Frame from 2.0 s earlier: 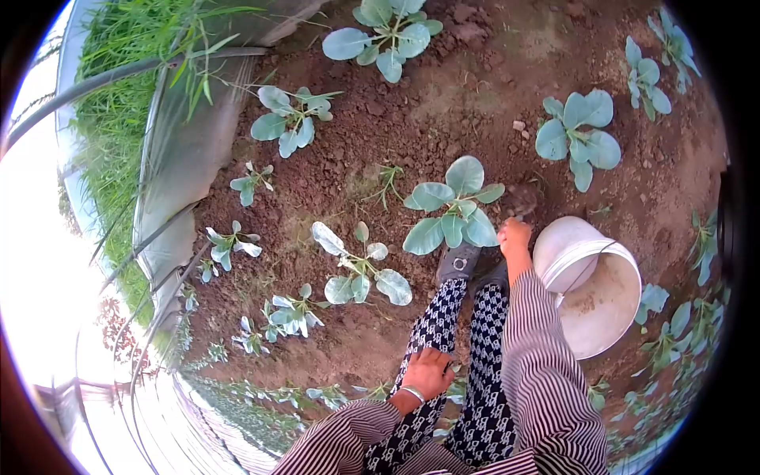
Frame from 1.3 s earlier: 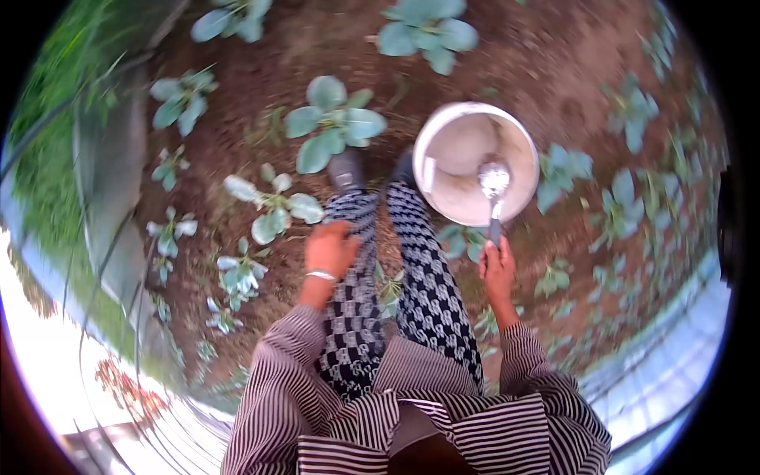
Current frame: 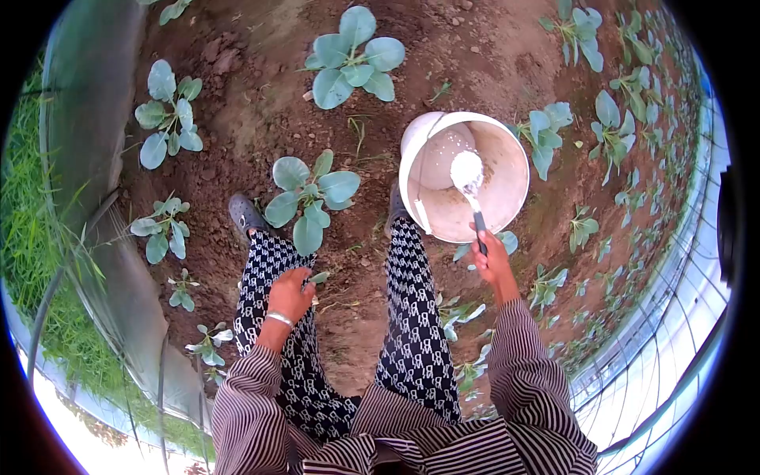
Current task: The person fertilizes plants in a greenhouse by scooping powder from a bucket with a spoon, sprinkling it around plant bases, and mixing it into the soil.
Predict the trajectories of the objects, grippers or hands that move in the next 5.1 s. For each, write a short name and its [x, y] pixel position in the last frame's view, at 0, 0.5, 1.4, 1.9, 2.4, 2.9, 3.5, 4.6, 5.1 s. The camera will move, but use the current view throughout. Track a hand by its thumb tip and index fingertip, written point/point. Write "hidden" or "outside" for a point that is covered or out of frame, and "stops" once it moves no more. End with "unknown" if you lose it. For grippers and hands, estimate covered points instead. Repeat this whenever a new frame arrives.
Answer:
metal spoon with dark handle: [474, 202] [376, 196] [186, 172] [182, 176] [221, 95] [223, 44] [212, 60] [163, 49] [147, 183]
left hand: [311, 284]/[308, 273] [333, 250]/[332, 239] [322, 249]/[321, 221] [340, 255]/[340, 226] [317, 244]/[329, 237] [326, 247]/[332, 235] [301, 242]/[311, 225] [294, 232]/[306, 218] [290, 228]/[301, 220]
right hand: [482, 233]/[472, 227] [393, 234]/[390, 223] [196, 177]/[201, 176] [194, 179]/[199, 180] [230, 106]/[235, 106] [223, 65]/[232, 61] [193, 79]/[202, 78] [179, 66]/[180, 55] [160, 188]/[161, 179]

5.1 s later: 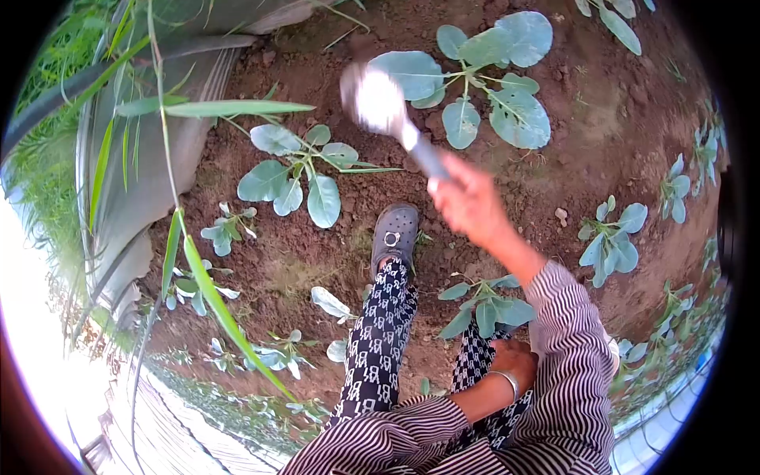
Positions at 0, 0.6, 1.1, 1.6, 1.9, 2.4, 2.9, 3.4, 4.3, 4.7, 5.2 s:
metal spoon with dark handle: [406, 133] [401, 150] [394, 144] [410, 164] [378, 126] [372, 70] [412, 153] [630, 364] [554, 470] [650, 412] hidden
white plastic bucket: [613, 354] [613, 354] [613, 354] [613, 354] [613, 354] [613, 354] [613, 354] [613, 354] [649, 396] hidden hidden
left hand: [524, 366]/[526, 358] [529, 367]/[530, 351] [520, 375]/[523, 353] [529, 379]/[525, 363] [521, 379]/[517, 364] [514, 376]/[511, 359] [492, 386]/[491, 370] [527, 404]/[524, 377] [671, 398]/[664, 405] unknown
right hand: [439, 181]/[436, 159] [421, 149]/[425, 156] [412, 148]/[409, 157] [432, 169]/[434, 175] [403, 150]/[402, 149] [396, 103]/[396, 102] [418, 185]/[419, 186] [609, 401]/[613, 380] outside/[543, 474] [641, 430]/[638, 423] unknown

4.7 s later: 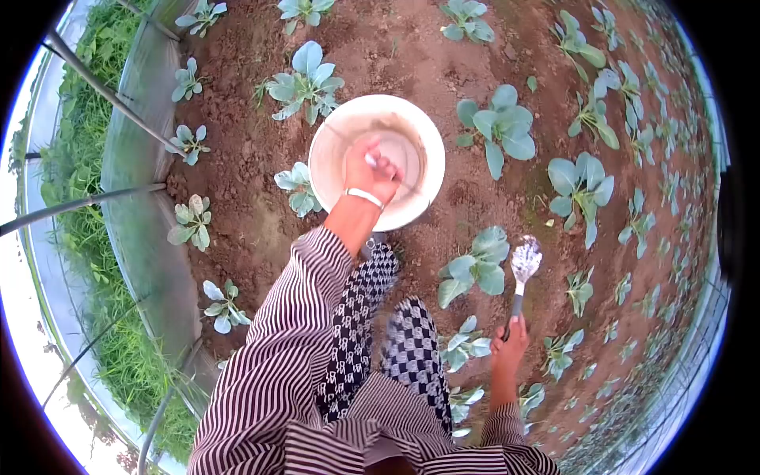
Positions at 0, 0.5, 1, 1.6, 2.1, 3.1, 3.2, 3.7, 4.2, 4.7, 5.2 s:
metal spoon with dark handle: [520, 285] [506, 102] [373, 46] [364, 53] [387, 25] [322, 144] [323, 144] [325, 144] [332, 145] [348, 202] [330, 219]
white plastic bucket: [376, 163] [379, 60] [383, 52] stops
left hand: [374, 138]/[371, 157] [375, 53]/[378, 60] [371, 105]/[372, 114] [358, 191]/[359, 194] [348, 201]/[341, 204] [386, 266]/[372, 268] [386, 268]/[372, 269] [386, 270]/[373, 271] [387, 272]/[374, 272] [386, 276]/[375, 276] [390, 278]/[379, 279]
right hand: [516, 321]/[517, 311] [510, 127]/[510, 127] [385, 47]/[389, 51] [377, 53]/[379, 56] [406, 24]/[408, 28] [331, 146]/[334, 145] [332, 146]/[335, 145] [335, 147]/[339, 145] [344, 147]/[346, 145] [359, 200]/[360, 197] [340, 218]/[341, 214]

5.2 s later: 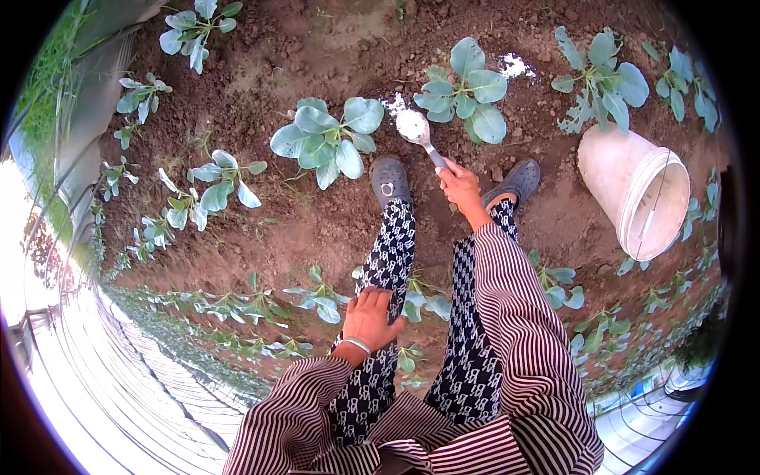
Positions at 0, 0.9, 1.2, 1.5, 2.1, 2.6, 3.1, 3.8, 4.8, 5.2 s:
metal spoon with dark handle: [427, 146] [421, 152] [430, 154] [431, 156] [416, 142] [422, 167] [475, 171] [573, 150] [526, 110] [520, 108]
left hand: [401, 318]/[388, 291] [405, 319]/[394, 293] [405, 317]/[392, 293] [405, 317]/[392, 292] [393, 313]/[380, 289] [389, 312]/[376, 287] [395, 306]/[381, 283] [348, 107]/[346, 107] [297, 141]/[291, 145] [293, 124]/[282, 131]
right hand: [438, 169]/[439, 159] [432, 176]/[432, 167] [441, 176]/[440, 166] [437, 175]/[435, 167] [404, 167]/[411, 167] [394, 184]/[403, 183] [462, 181]/[465, 186] [569, 170]/[568, 172] [538, 132]/[533, 134] [534, 128]/[530, 130]

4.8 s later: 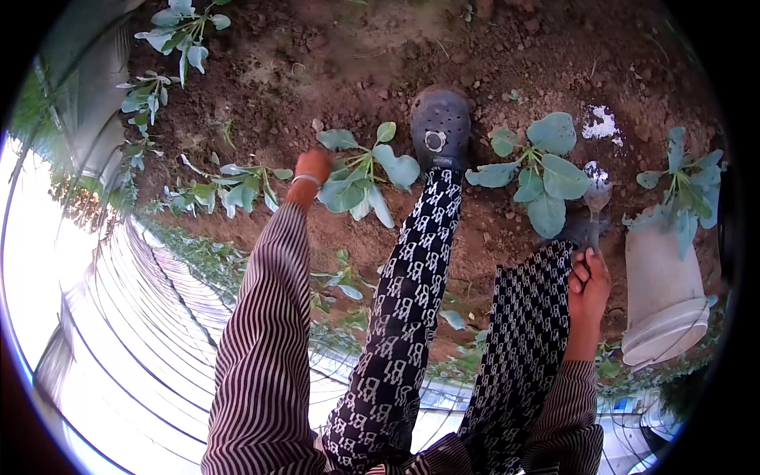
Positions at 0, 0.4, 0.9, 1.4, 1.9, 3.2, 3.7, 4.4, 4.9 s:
metal spoon with dark handle: [594, 214] [589, 208] [588, 209] [584, 203] [608, 228] [606, 203] [657, 154] [576, 125] [666, 204]
left hand: [325, 157]/[318, 159] [320, 135]/[308, 140] [315, 138]/[308, 140] [316, 137]/[310, 141] [426, 175]/[381, 122] [624, 293]/[630, 268] [642, 232]/[622, 213] [595, 191]/[603, 207] [639, 283]/[635, 257]
right hand: [593, 251]/[588, 247] [591, 246]/[587, 243] [591, 248]/[588, 245] [586, 243]/[584, 241] [590, 256]/[591, 249] [589, 207]/[589, 212] [650, 237]/[647, 209] [667, 79]/[668, 79] [650, 272]/[634, 258]

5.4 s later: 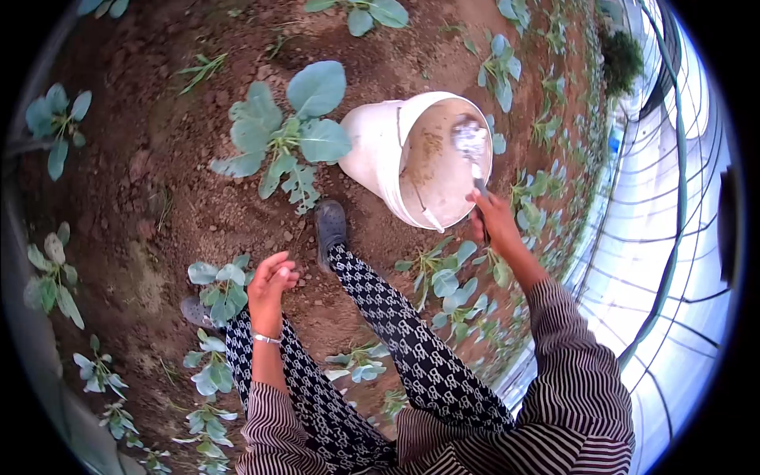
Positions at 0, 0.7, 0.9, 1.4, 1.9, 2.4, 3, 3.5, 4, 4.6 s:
metal spoon with dark handle: [475, 166] [413, 150] [404, 151] [383, 152] [400, 124] [401, 135] [432, 146] [412, 149] [403, 147] [399, 139]
left hand: [282, 269]/[284, 254] [296, 253]/[297, 248] [294, 255]/[296, 251] [275, 253]/[277, 248] [273, 253]/[278, 248] [274, 250]/[280, 245] [271, 253]/[279, 247] [285, 248]/[291, 245] stops
right hand: [474, 196]/[470, 203] [423, 167]/[422, 160] [384, 160]/[383, 160] [392, 162]/[390, 165] [414, 150]/[411, 133] [414, 156]/[411, 146] [446, 173]/[444, 168] [422, 172]/[418, 160] [411, 163]/[410, 155] [405, 145]/[402, 149]

